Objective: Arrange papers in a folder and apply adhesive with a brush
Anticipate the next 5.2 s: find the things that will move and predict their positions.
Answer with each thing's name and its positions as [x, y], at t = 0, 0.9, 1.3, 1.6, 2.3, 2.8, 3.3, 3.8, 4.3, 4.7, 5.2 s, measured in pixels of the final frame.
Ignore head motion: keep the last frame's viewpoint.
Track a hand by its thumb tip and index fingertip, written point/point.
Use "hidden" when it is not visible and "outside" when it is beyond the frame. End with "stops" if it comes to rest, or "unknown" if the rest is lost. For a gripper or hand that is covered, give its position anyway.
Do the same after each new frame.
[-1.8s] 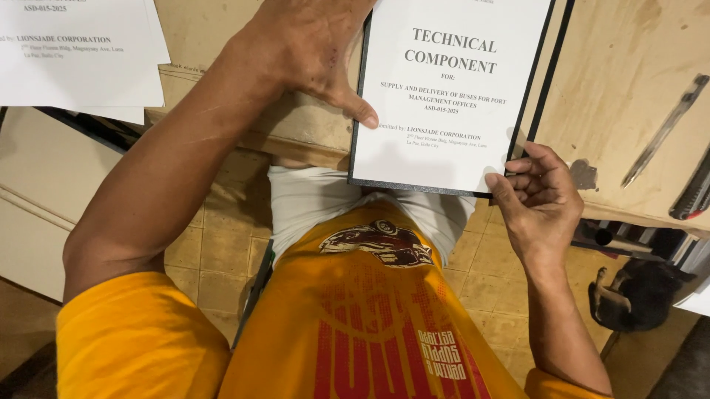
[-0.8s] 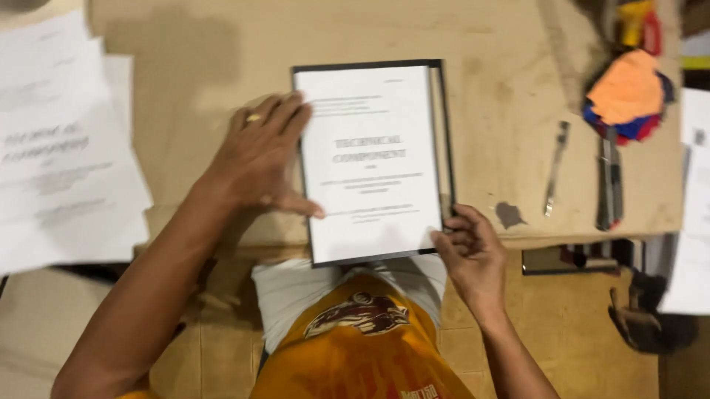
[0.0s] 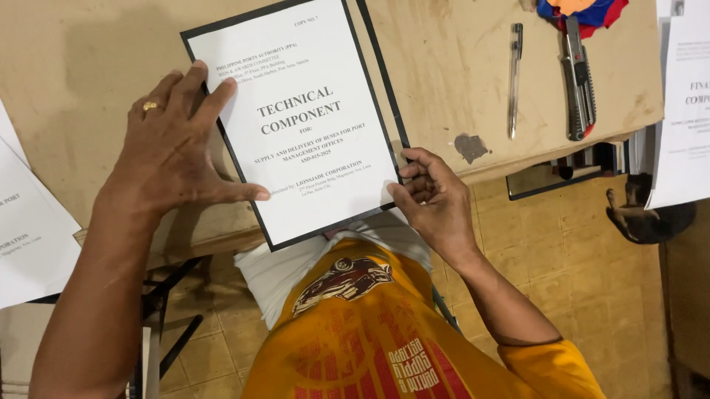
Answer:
white Technical Component title sheet: [297, 120] [297, 123] [296, 124] [300, 126] [301, 133] [307, 128] [304, 129] [313, 124] [303, 126] stops
left hand: [263, 205]/[230, 86] [265, 204]/[231, 84] [265, 206]/[230, 83] [270, 206]/[233, 83] [269, 212]/[219, 96] [324, 160]/[286, 102] [299, 180]/[254, 139] [315, 57]/[312, 16] [325, 46]/[327, 6] [333, 61]/[331, 13] [338, 61]/[329, 18]
right hand: [392, 187]/[404, 154] [421, 203]/[420, 196] [297, 228]/[287, 186] [344, 205]/[343, 161] [314, 126]/[311, 66] [314, 119]/[316, 56] [316, 117]/[317, 54] [321, 111]/[319, 57] [354, 3]/[356, 2] outside [347, 6]/[351, 4]

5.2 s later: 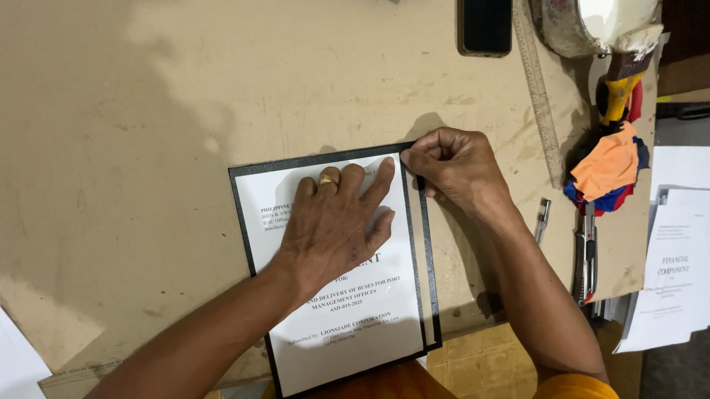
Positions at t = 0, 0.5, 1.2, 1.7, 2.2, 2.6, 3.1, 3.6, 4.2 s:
white Technical Component title sheet: [334, 270] [334, 271] [333, 273] [331, 274] [331, 275] [332, 276] [341, 280] [330, 273] [315, 275]
left hand: [388, 217]/[384, 167] [388, 216]/[384, 166] [388, 218]/[385, 167] [384, 218]/[384, 167] [385, 218]/[386, 164] [386, 219]/[386, 166] [379, 232]/[368, 175] [322, 261]/[279, 196] [320, 264]/[275, 197]
right hand: [405, 161]/[408, 157] [404, 160]/[407, 156] [405, 146]/[395, 141] [396, 144]/[397, 148] [396, 151]/[403, 160] [402, 152]/[396, 162] [392, 244]/[390, 227] [329, 202]/[324, 186] [237, 169]/[240, 168]

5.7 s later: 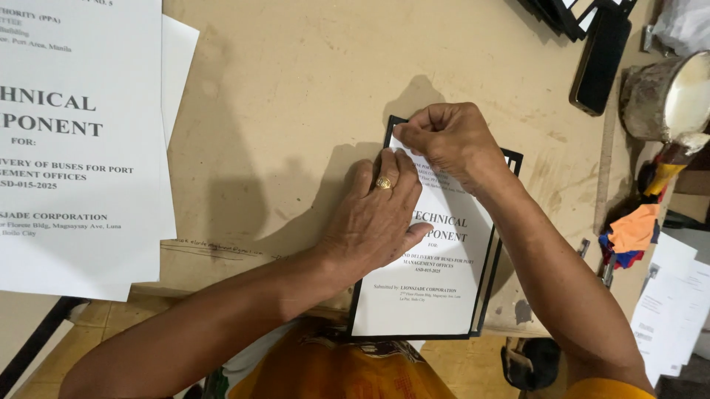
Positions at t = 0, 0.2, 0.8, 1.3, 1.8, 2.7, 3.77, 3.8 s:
white Technical Component title sheet: [427, 238] [429, 238] [432, 243] [436, 283] [554, 331] [428, 258] [436, 264] [440, 260]
left hand: [430, 227]/[406, 168] [430, 226]/[406, 168] [422, 235]/[414, 179] [402, 337]/[438, 325] outside/[522, 384] [345, 324]/[326, 332] [396, 347]/[425, 330] [398, 345]/[426, 326]
right hand: [397, 133]/[406, 139] [395, 135]/[404, 141] [457, 154]/[449, 157] [524, 298]/[514, 301] [521, 311]/[514, 291] [491, 281]/[499, 254] [526, 268]/[527, 245] [550, 259]/[551, 246]

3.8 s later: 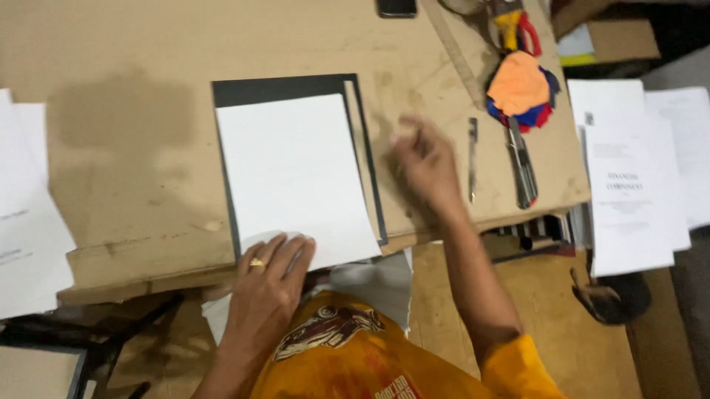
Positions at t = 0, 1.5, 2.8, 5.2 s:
white Technical Component title sheet: [295, 181] [285, 162] [281, 162] [275, 182]
yellow and blue handled paintbrush: [507, 24] [507, 24] [507, 24] outside
orange, blue and red cloth pad: [520, 90] [564, 136] [556, 154] [556, 154]
left hand: [296, 268]/[309, 241] [294, 264]/[310, 237] [289, 248]/[301, 227] [293, 274]/[295, 242]
right hand: [396, 136]/[397, 127] [528, 160]/[537, 142] [408, 195]/[399, 174] outside

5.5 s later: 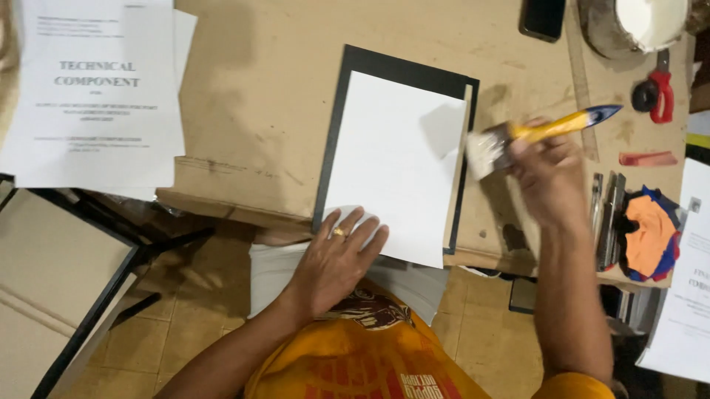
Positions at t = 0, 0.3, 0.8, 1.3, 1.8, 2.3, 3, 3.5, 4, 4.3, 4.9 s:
white Technical Component title sheet: [393, 164] [392, 163] [392, 154] [392, 153] [393, 152] [394, 152] [394, 148] [388, 142] stops
yellow and blue handled paintbrush: [538, 132] [576, 151] [569, 178] [550, 173] [545, 176] [536, 179] [398, 151] [389, 159] [371, 103] [377, 129] [361, 117]
left hand: [358, 248]/[382, 231] [350, 242]/[380, 226] [354, 237]/[377, 213] [359, 235]/[380, 213] [360, 232]/[381, 212] [357, 233]/[382, 212] [380, 255]/[384, 223] [367, 242]/[378, 216] [369, 245]/[381, 218] [370, 233]/[377, 215] [369, 249]/[382, 217]
right hand: [518, 145]/[532, 131] [546, 164]/[559, 145] [551, 192]/[562, 173] [531, 192]/[540, 171] [523, 195]/[533, 177] [515, 198]/[524, 179] [389, 178]/[388, 159] [396, 181]/[395, 170] [382, 130]/[382, 122] [403, 177]/[395, 169] [385, 162]/[390, 169]

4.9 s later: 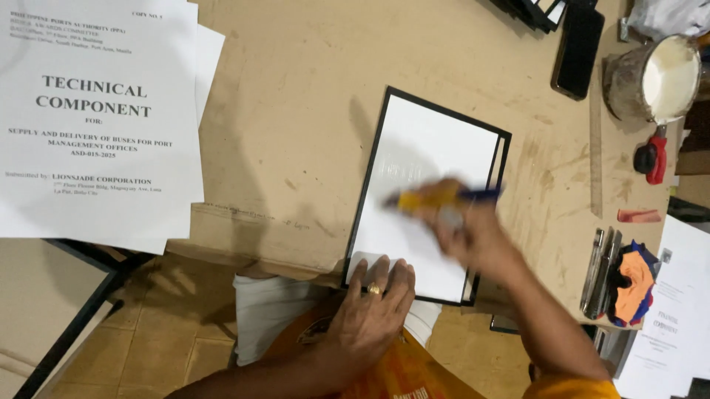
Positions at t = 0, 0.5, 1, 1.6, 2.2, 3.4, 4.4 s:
white Technical Component title sheet: [423, 197] [417, 200] [422, 202] [425, 201] [421, 201] [437, 204] [427, 210]
yellow and blue handled paintbrush: [433, 198] [441, 75] [481, 106] [467, 224] [457, 241] [457, 234] hidden
left hand: [394, 299]/[409, 268] [389, 305]/[408, 270] [391, 289]/[407, 268] [394, 297]/[413, 266] [386, 308]/[410, 269] [398, 288]/[410, 252] [378, 147]/[406, 143]
right hand: [432, 226]/[441, 239] [425, 86]/[429, 72] [473, 113]/[476, 97] [452, 238]/[441, 226] [446, 248]/[448, 238] [445, 234]/[441, 221] unknown

